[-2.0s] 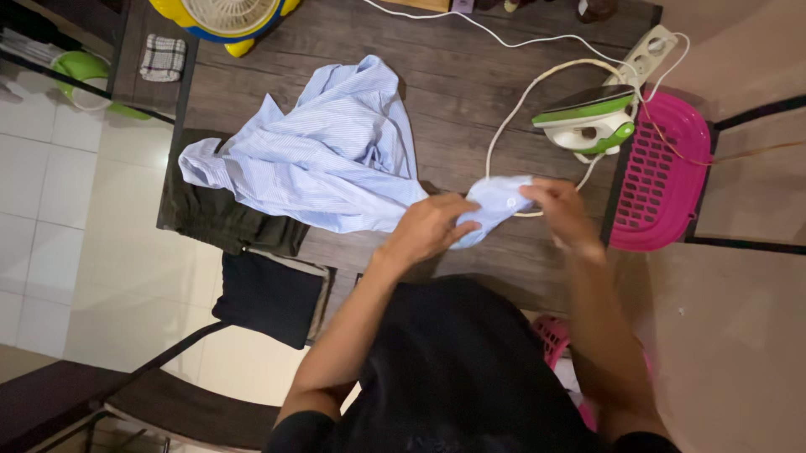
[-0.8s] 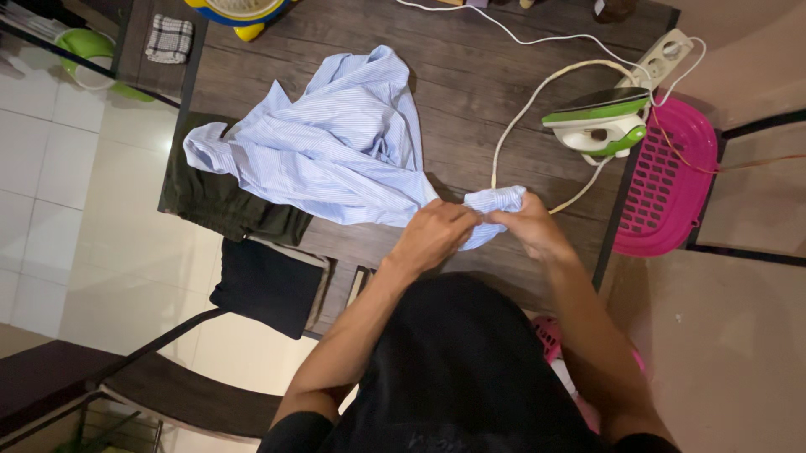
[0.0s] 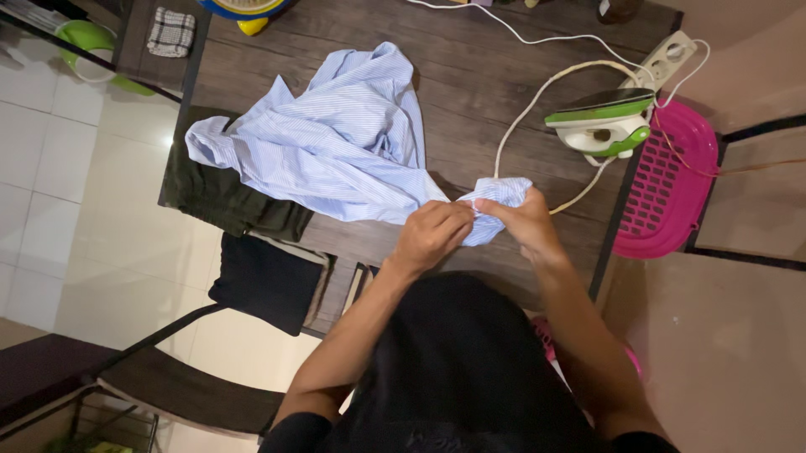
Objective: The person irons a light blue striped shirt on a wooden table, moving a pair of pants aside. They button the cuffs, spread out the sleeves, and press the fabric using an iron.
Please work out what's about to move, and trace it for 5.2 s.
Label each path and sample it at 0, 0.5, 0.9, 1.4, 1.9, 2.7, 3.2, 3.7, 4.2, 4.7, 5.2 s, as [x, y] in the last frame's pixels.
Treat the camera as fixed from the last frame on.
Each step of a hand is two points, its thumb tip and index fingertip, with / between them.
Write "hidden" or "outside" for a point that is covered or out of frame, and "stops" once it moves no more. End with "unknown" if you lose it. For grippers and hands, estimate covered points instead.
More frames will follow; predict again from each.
left hand: [471, 224]/[470, 218] [468, 226]/[467, 219] [470, 227]/[467, 222] [462, 226]/[463, 221] [459, 224]/[456, 228] [473, 223]/[473, 209] [481, 229]/[476, 210] [480, 226]/[477, 206] [469, 229]/[464, 215] stops
right hand: [480, 204]/[484, 190] [479, 204]/[483, 191] [485, 208]/[484, 195] [478, 210]/[483, 195] [474, 209]/[482, 191] [483, 209]/[482, 196] [485, 212]/[477, 206] [483, 215]/[475, 202] [490, 207]/[533, 188] [489, 242]/[492, 233] [480, 254]/[478, 240]

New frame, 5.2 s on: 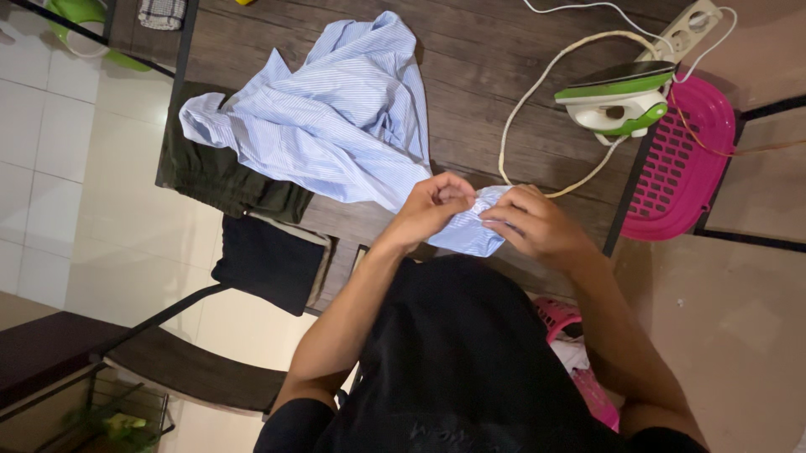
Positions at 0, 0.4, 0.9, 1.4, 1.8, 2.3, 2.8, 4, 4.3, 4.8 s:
left hand: [472, 201]/[474, 195] [476, 213]/[478, 204] [475, 210]/[476, 204] [480, 224]/[483, 211] [477, 219]/[483, 214] [481, 215]/[485, 213] [480, 214]/[483, 213] [471, 208]/[479, 205] [483, 223]/[486, 209] [482, 223]/[486, 211]
right hand: [487, 232]/[485, 218] [488, 230]/[490, 216] [486, 224]/[486, 209] [490, 225]/[485, 208] [495, 225]/[491, 216] [499, 219]/[499, 212] [491, 217]/[495, 211] [489, 222]/[488, 199] [492, 222]/[493, 196] [491, 222]/[495, 195]

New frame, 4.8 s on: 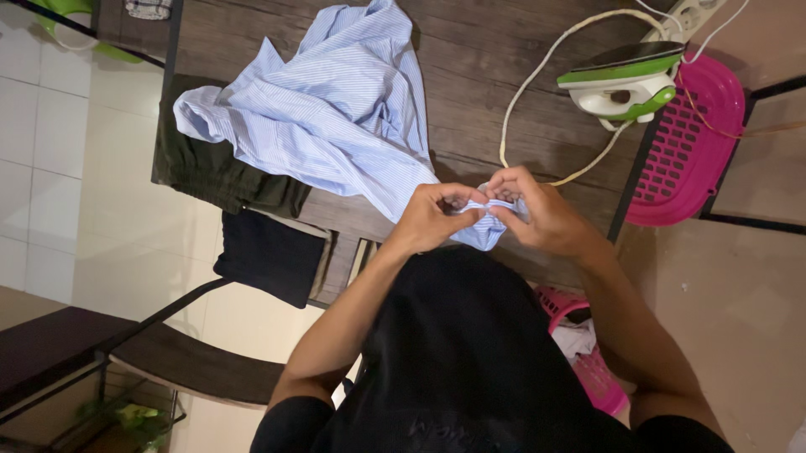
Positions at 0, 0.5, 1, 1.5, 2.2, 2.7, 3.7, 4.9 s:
light blue striped shirt: [343, 115] [343, 115] [342, 112] [346, 114] [331, 119] [364, 115] [309, 132] [520, 66]
folded olive green pants: [222, 170] [222, 170] [222, 170] [222, 170] [222, 170] [222, 170] [222, 170] [305, 148]
left hand: [480, 214]/[484, 202] [477, 213]/[482, 201] [477, 208]/[480, 202] [486, 211]/[484, 192] [481, 193]/[476, 167] [314, 148]/[305, 117] [366, 187]/[373, 164] [280, 184]/[276, 193]
right hand: [489, 214]/[493, 186] [492, 209]/[508, 186] [493, 214]/[511, 196] [498, 200]/[509, 178] [525, 189]/[524, 177] [730, 65]/[750, 43] [367, 182]/[338, 144] [278, 121]/[281, 105]

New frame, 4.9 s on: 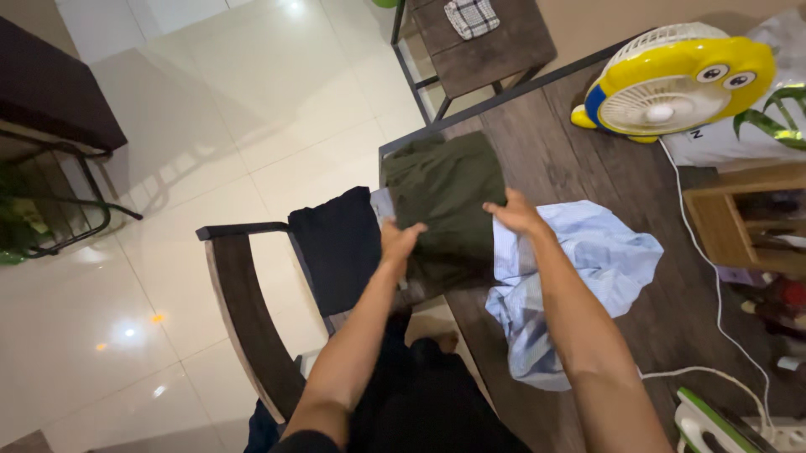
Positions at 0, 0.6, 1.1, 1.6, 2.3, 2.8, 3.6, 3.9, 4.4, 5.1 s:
light blue striped shirt: [579, 271] [579, 271] [579, 271] [579, 271] [579, 271] [579, 271] [584, 313] [586, 328] [623, 372] [639, 399]
folded olive green pants: [443, 208] [423, 221] [386, 260] [321, 391] outside outside hidden hidden hidden hidden
left hand: [424, 224]/[403, 215] [383, 263]/[355, 226] [339, 384]/[298, 344] outside outside [353, 402]/[354, 393] [549, 297]/[542, 286] [540, 238]/[543, 236] [653, 383]/[663, 358] [581, 337]/[593, 299]
right hand: [486, 204]/[492, 192] [458, 218]/[451, 193] [414, 305]/[400, 264] outside/[308, 419] outside [413, 354]/[406, 342] [576, 372]/[612, 363] [674, 402]/[674, 399] [630, 441]/[672, 398] outside

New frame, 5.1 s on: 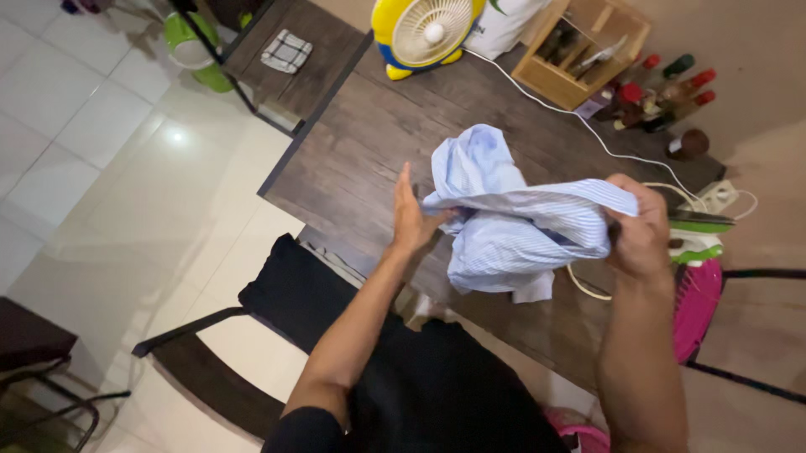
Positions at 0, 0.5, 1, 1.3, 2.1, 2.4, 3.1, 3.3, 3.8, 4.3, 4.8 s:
light blue striped shirt: [516, 220] [560, 190] [478, 250] [483, 234] [428, 237] [442, 236] [485, 213] [485, 215] [496, 221] [497, 227] [444, 216]
left hand: [447, 212]/[424, 176] [407, 63]/[408, 56] [553, 206]/[560, 190] [460, 221]/[470, 189] [445, 179]/[445, 158] [514, 220]/[529, 212] [485, 205]/[453, 178] [488, 201]/[483, 199] [524, 295]/[531, 291] [487, 220]/[495, 207] [337, 147]/[336, 145]
right hand: [603, 199]/[600, 210] [746, 195]/[728, 182] [530, 220]/[556, 160] [557, 193]/[548, 179] [446, 193]/[435, 178] [418, 205]/[406, 193] [457, 153]/[446, 139] [471, 144]/[462, 129] [493, 143]/[484, 130] [478, 147]/[471, 139] [549, 201]/[548, 199]

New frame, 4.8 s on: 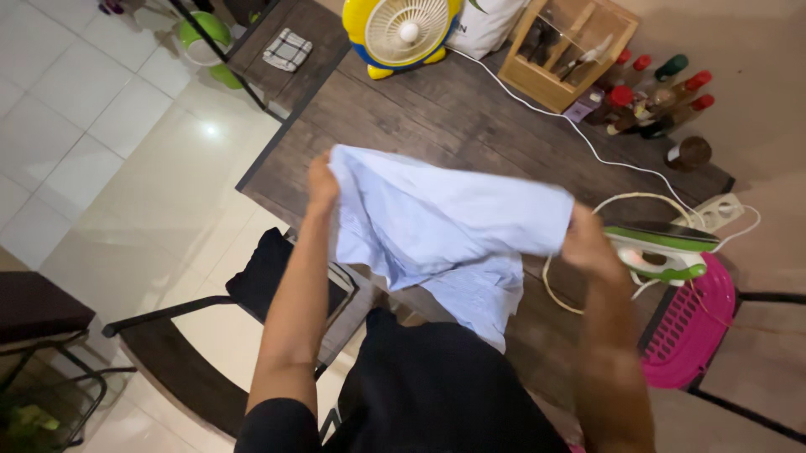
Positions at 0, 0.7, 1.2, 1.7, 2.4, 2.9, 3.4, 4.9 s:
light blue striped shirt: [441, 226] [439, 235] [431, 226] [436, 229] [435, 231] [437, 231] [447, 227] [455, 235]
left hand: [342, 158]/[342, 156] [436, 209]/[437, 196] [463, 229]/[458, 218] [421, 204]/[418, 191] [430, 193]/[416, 183] [444, 191]/[435, 171] [464, 198]/[463, 191] [466, 226]/[475, 220]
right hand: [544, 215]/[544, 212] [523, 207]/[515, 202] [509, 201]/[498, 198] [486, 214]/[494, 216] [480, 244]/[478, 216] [494, 223]/[486, 200] [541, 188]/[550, 182] [533, 243]/[520, 223]

